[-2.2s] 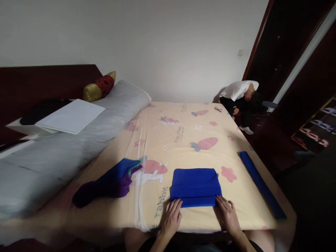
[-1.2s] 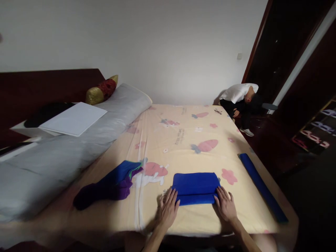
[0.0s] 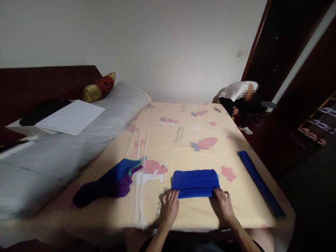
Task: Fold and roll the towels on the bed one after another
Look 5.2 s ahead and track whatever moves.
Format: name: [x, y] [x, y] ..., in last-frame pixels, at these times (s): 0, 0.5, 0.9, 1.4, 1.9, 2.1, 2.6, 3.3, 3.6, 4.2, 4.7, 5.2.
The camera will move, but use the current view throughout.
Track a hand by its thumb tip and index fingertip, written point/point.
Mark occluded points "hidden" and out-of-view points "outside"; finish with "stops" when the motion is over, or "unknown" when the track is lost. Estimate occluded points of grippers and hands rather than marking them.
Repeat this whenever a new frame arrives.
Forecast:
bright blue towel: [195, 184] [196, 189] [195, 189] [195, 187] [196, 189] [196, 187] [194, 195] stops
left hand: [175, 200]/[180, 191] [187, 201]/[192, 192] [177, 197]/[178, 187] [186, 193]/[187, 183] [173, 207]/[177, 195] [174, 203]/[179, 191] [178, 199]/[182, 192] [180, 196]/[181, 185] [179, 202]/[182, 189] [188, 199]/[192, 186] [181, 201]/[182, 186] [176, 198]/[180, 187]
right hand: [219, 199]/[213, 191] [205, 201]/[199, 193] [217, 194]/[215, 186] [206, 191]/[206, 183] [224, 206]/[217, 195] [223, 203]/[215, 192] [216, 198]/[210, 193] [219, 198]/[215, 184] [216, 203]/[210, 190] [203, 198]/[198, 186] [210, 200]/[209, 185] [214, 196]/[209, 186]

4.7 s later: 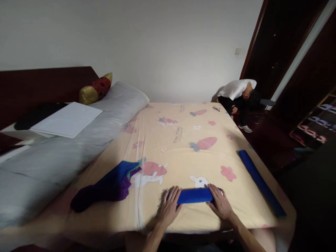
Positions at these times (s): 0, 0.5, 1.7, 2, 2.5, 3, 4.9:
bright blue towel: [195, 195] [194, 194] [210, 207] [251, 203] [257, 154] [250, 178] [249, 181]
right hand: [210, 201]/[209, 186] [214, 197]/[208, 186] [209, 208]/[209, 199] [254, 192]/[256, 186] [266, 146]/[271, 145] [260, 199]/[264, 196] [273, 196]/[277, 191]

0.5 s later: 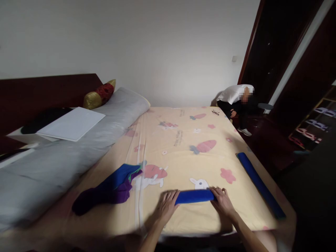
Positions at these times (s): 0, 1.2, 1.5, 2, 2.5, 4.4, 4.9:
bright blue towel: [195, 196] [209, 205] [244, 194] [256, 154] [251, 179] [248, 180] [248, 180]
right hand: [214, 199]/[208, 188] [208, 206]/[208, 197] [251, 191]/[253, 185] [262, 147]/[268, 146] [260, 201]/[264, 198] [272, 197]/[276, 192] [275, 197]/[279, 192]

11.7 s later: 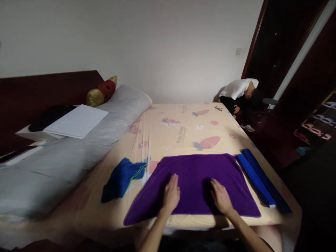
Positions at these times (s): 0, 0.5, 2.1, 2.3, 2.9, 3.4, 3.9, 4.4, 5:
left hand: [177, 189]/[179, 177] [152, 199]/[148, 190] [154, 159]/[152, 161] [153, 160]/[153, 161] [180, 161]/[180, 155] [159, 164]/[155, 159] [186, 163]/[187, 156] [162, 160]/[155, 157] [178, 178]/[176, 170]
right hand: [214, 192]/[209, 182] [239, 197]/[240, 185] [233, 157]/[230, 155] [233, 155]/[231, 156] [205, 161]/[203, 155] [224, 160]/[229, 155] [201, 163]/[200, 157] [226, 159]/[232, 155] [209, 179]/[209, 170]

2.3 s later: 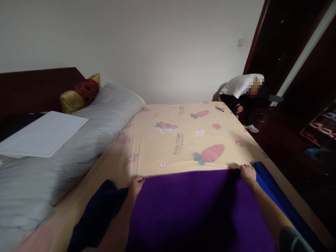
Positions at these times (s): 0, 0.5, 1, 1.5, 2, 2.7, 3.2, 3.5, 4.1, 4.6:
left hand: [145, 180]/[145, 181] [179, 183]/[178, 173] [152, 186]/[147, 178] [186, 184]/[187, 174] [156, 180]/[147, 176] [176, 206]/[174, 194] unknown
right hand: [243, 170]/[241, 170] [210, 180]/[207, 172] [233, 177]/[238, 170] [205, 182]/[203, 173] [235, 175]/[242, 169] [216, 207]/[215, 193] [241, 220]/[247, 204] [217, 229]/[218, 211] [233, 232]/[231, 214] [250, 212]/[252, 199]

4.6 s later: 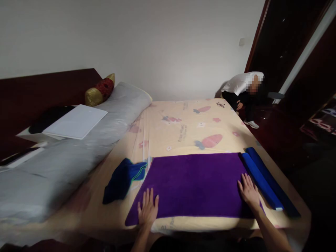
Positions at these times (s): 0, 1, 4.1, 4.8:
purple towel: [197, 185] [197, 185] [193, 176] [195, 172]
left hand: [158, 196]/[153, 188] [155, 189]/[151, 181] [183, 132]/[182, 133] [128, 150]/[123, 145]
right hand: [238, 182]/[241, 174] [230, 175]/[233, 167] [230, 190]/[228, 187] [256, 147]/[253, 135]

